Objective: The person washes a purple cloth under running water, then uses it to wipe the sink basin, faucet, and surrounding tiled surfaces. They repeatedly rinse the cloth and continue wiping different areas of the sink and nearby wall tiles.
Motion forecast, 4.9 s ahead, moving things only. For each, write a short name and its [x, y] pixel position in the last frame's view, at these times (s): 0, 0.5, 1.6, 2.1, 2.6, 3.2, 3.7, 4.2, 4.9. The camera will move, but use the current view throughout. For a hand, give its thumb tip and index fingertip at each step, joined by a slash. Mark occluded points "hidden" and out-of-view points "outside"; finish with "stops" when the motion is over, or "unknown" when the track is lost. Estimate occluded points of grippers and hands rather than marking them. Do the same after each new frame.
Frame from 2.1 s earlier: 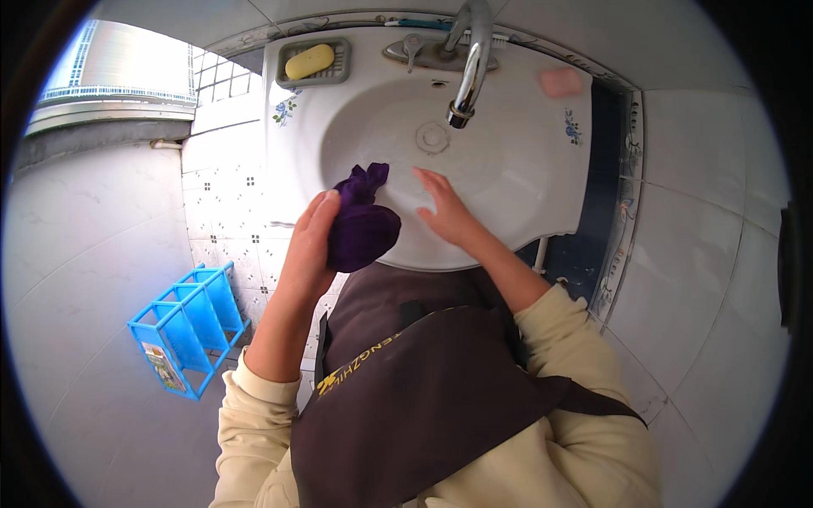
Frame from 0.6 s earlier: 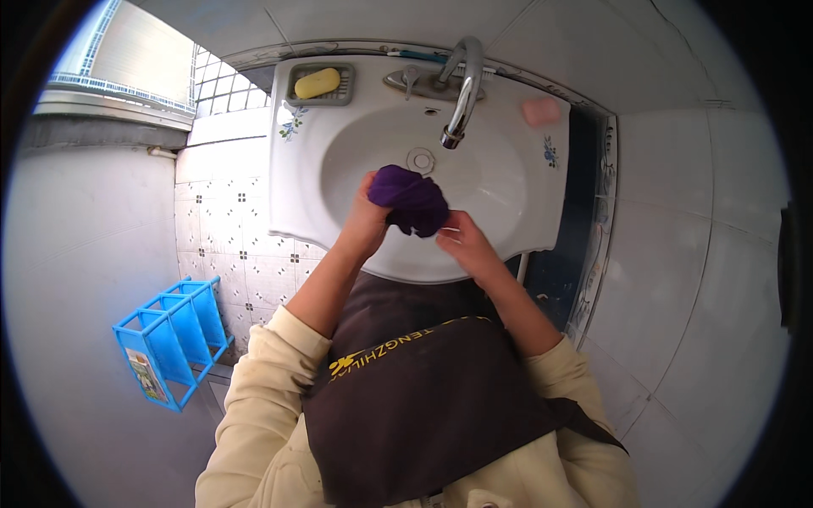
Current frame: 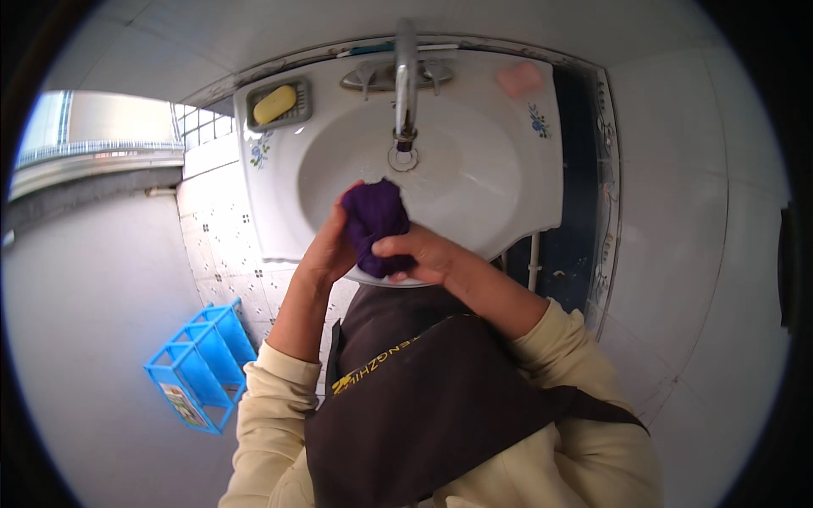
purple cloth: [377, 224] [384, 212] [355, 237] [365, 232] [367, 236] [367, 248] [366, 233] [396, 230] [375, 162]
left hand: [342, 208]/[372, 183] [400, 196]/[388, 193] [331, 202]/[335, 205] [343, 197]/[349, 203] [344, 201]/[350, 208] [343, 215]/[351, 220] [342, 202]/[349, 208] [389, 202]/[392, 202] [352, 209]/[349, 200]
right hand: [373, 247]/[364, 235] [371, 248]/[376, 227] [432, 101]/[446, 89] [450, 90]/[447, 70] [459, 101]/[461, 87] [408, 162]/[424, 173] [415, 158]/[429, 168] [411, 212]/[410, 202] [383, 199]/[377, 170]

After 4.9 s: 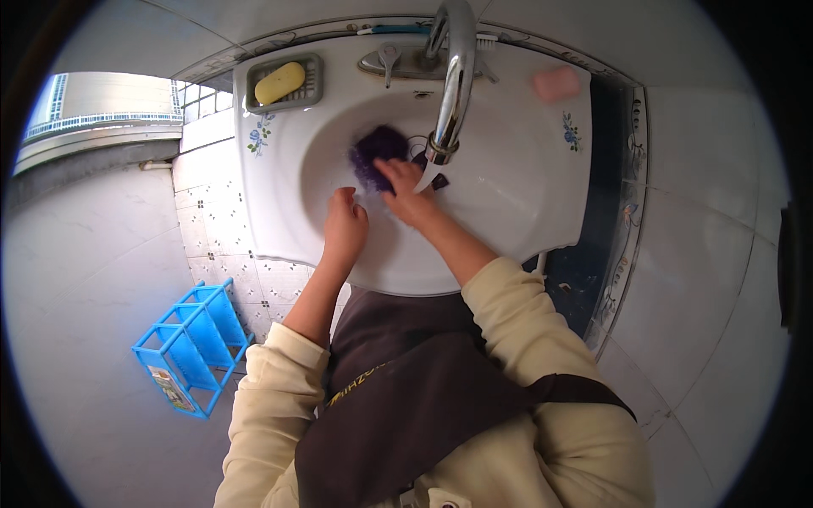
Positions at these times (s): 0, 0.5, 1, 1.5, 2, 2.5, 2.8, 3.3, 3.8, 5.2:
purple cloth: [382, 154] [430, 163] [429, 166] [519, 132] [537, 153] [549, 144] [535, 71] [445, 151] [491, 162] [539, 134]
pink soap bar: [555, 84] [555, 84] [555, 84] [555, 84] [555, 79] [533, 125] [457, 166] [392, 164] [429, 169] [516, 105]
left hand: [355, 206]/[352, 195] [387, 174]/[381, 171] [396, 169]/[397, 161] [471, 146]/[472, 147] [543, 101]/[537, 71] [521, 143]/[512, 128] [454, 187]/[438, 169] [398, 178]/[378, 172] [437, 186]/[415, 177] [510, 119]/[495, 103]
right hand: [388, 194]/[384, 163] [446, 189]/[432, 164] [453, 179]/[439, 167] [528, 165]/[527, 137] [537, 176]/[535, 149] [561, 160]/[563, 135] [529, 82]/[552, 69] [434, 193]/[421, 165] [496, 155]/[494, 138] [538, 157]/[537, 129]

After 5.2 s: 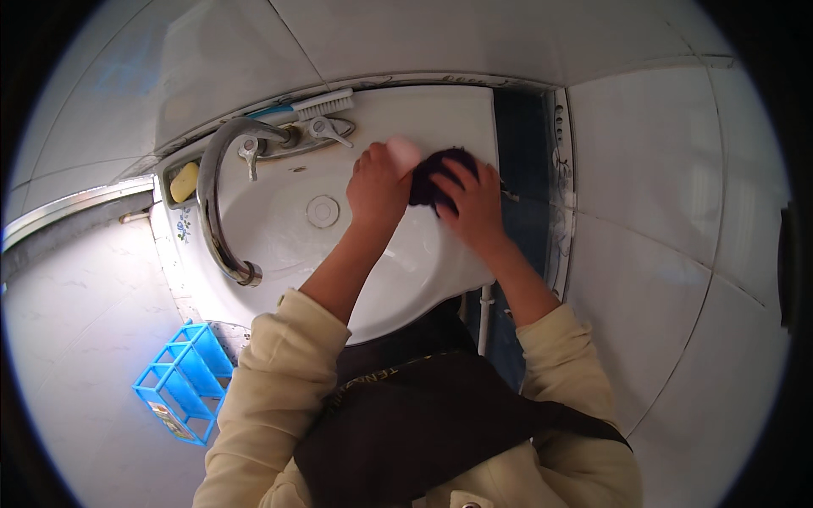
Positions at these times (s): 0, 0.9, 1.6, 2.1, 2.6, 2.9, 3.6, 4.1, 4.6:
purple cloth: [442, 175] [454, 172] [459, 208] [369, 212] [365, 187] [387, 198] [446, 218] [409, 262] [397, 289]
pink soap bar: [401, 155] [421, 121] [422, 129] stops
left hand: [405, 167]/[386, 154] [412, 143]/[387, 105] [405, 205]/[393, 179] [332, 269]/[322, 243] [323, 278]/[312, 251] [319, 278]/[310, 254] [321, 283]/[312, 262] [334, 285]/[324, 270] [334, 295]/[328, 286]
right hand: [444, 200]/[438, 172] [453, 197]/[448, 169] [456, 232]/[451, 207] [363, 223]/[350, 209] [362, 206]/[348, 200] [395, 219]/[381, 204] [477, 247]/[457, 225] [433, 274]/[412, 264] [387, 322]/[376, 307]

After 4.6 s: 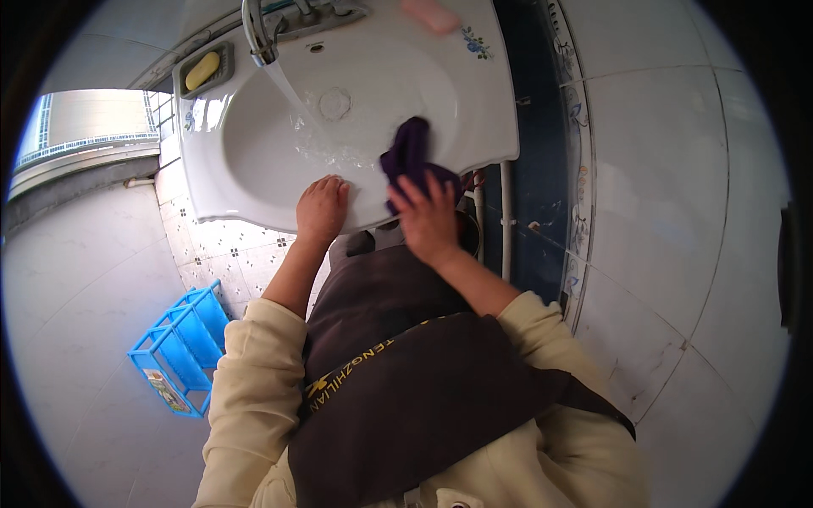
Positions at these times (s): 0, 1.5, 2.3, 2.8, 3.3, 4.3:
purple cloth: [415, 168] [342, 93] [326, 133] [345, 75] [280, 89] [456, 104]
left hand: [345, 186]/[339, 180] [322, 190]/[314, 180] [308, 178]/[296, 166] [308, 180]/[299, 171] [309, 181]/[297, 172] [300, 179]/[294, 176]
right hand: [405, 210]/[392, 189] [350, 125]/[347, 102] [323, 160]/[326, 146] [370, 59]/[371, 54] [296, 89]/[278, 77] [488, 148]/[482, 124]

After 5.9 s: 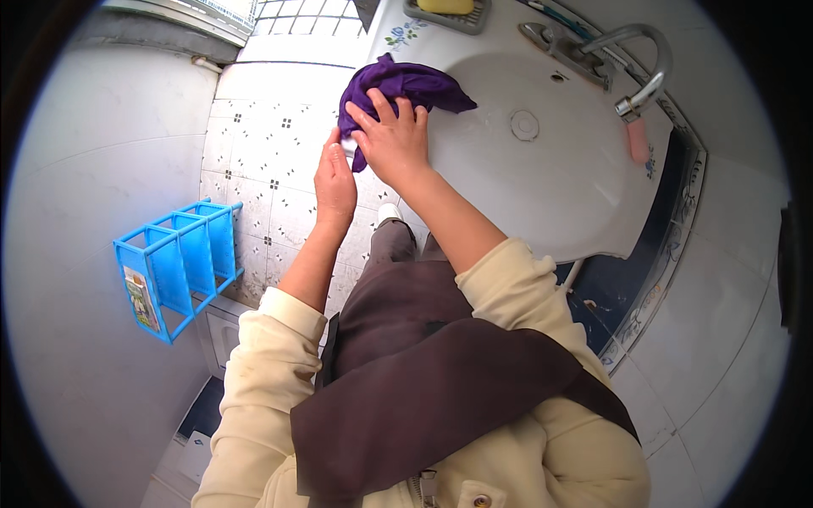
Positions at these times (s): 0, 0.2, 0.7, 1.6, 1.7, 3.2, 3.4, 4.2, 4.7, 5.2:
purple cloth: [396, 93] [393, 104] [497, 142] [502, 41] [507, 40] [490, 42] [520, 104] [503, 46] [447, 36] [449, 49]
gray soap dish with yellow soap: [447, 9] [447, 9] [447, 9] [438, 6] [434, 12] [334, 53] [354, 47] [348, 50] [314, 58] [293, 68]
left hand: [336, 145]/[337, 130] [355, 147]/[340, 127] [412, 162]/[413, 129] [398, 25]/[378, 20] [395, 27]/[376, 25] [305, 78]/[311, 78] [321, 70]/[328, 70] [317, 73]/[324, 72] [292, 87]/[298, 83] [275, 97]/[282, 93]
right hand: [361, 132]/[353, 106] [364, 153]/[356, 130] [503, 175]/[508, 159] [484, 65]/[497, 25] [485, 51]/[501, 16] [459, 72]/[454, 51] [502, 132]/[508, 113] [465, 48]/[476, 43] [390, 39]/[390, 26] [371, 49]/[377, 52]

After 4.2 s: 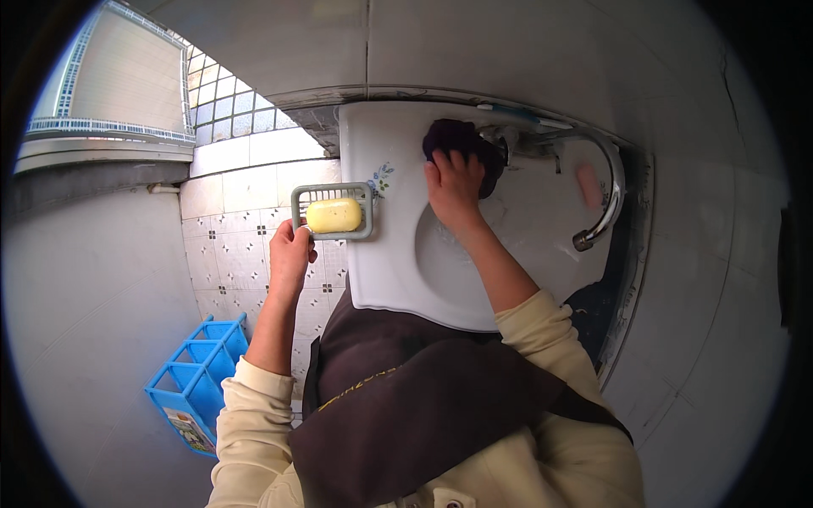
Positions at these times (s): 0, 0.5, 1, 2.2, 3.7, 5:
purple cloth: [462, 150] [411, 160] [411, 159] [473, 185] [437, 244] [444, 141]
gray soap dish with yellow soap: [333, 212] [305, 223] [289, 237] [340, 193] [343, 248] [344, 197]
left hand: [305, 227]/[309, 222] [286, 244]/[289, 237] [273, 257]/[277, 249] [312, 213]/[318, 206] [317, 263]/[321, 270] [315, 224]/[318, 216]
right hand: [430, 165]/[436, 151] [361, 176]/[355, 161] [340, 179]/[344, 175] [473, 164]/[487, 155] [421, 307]/[412, 292] [396, 148]/[397, 127]

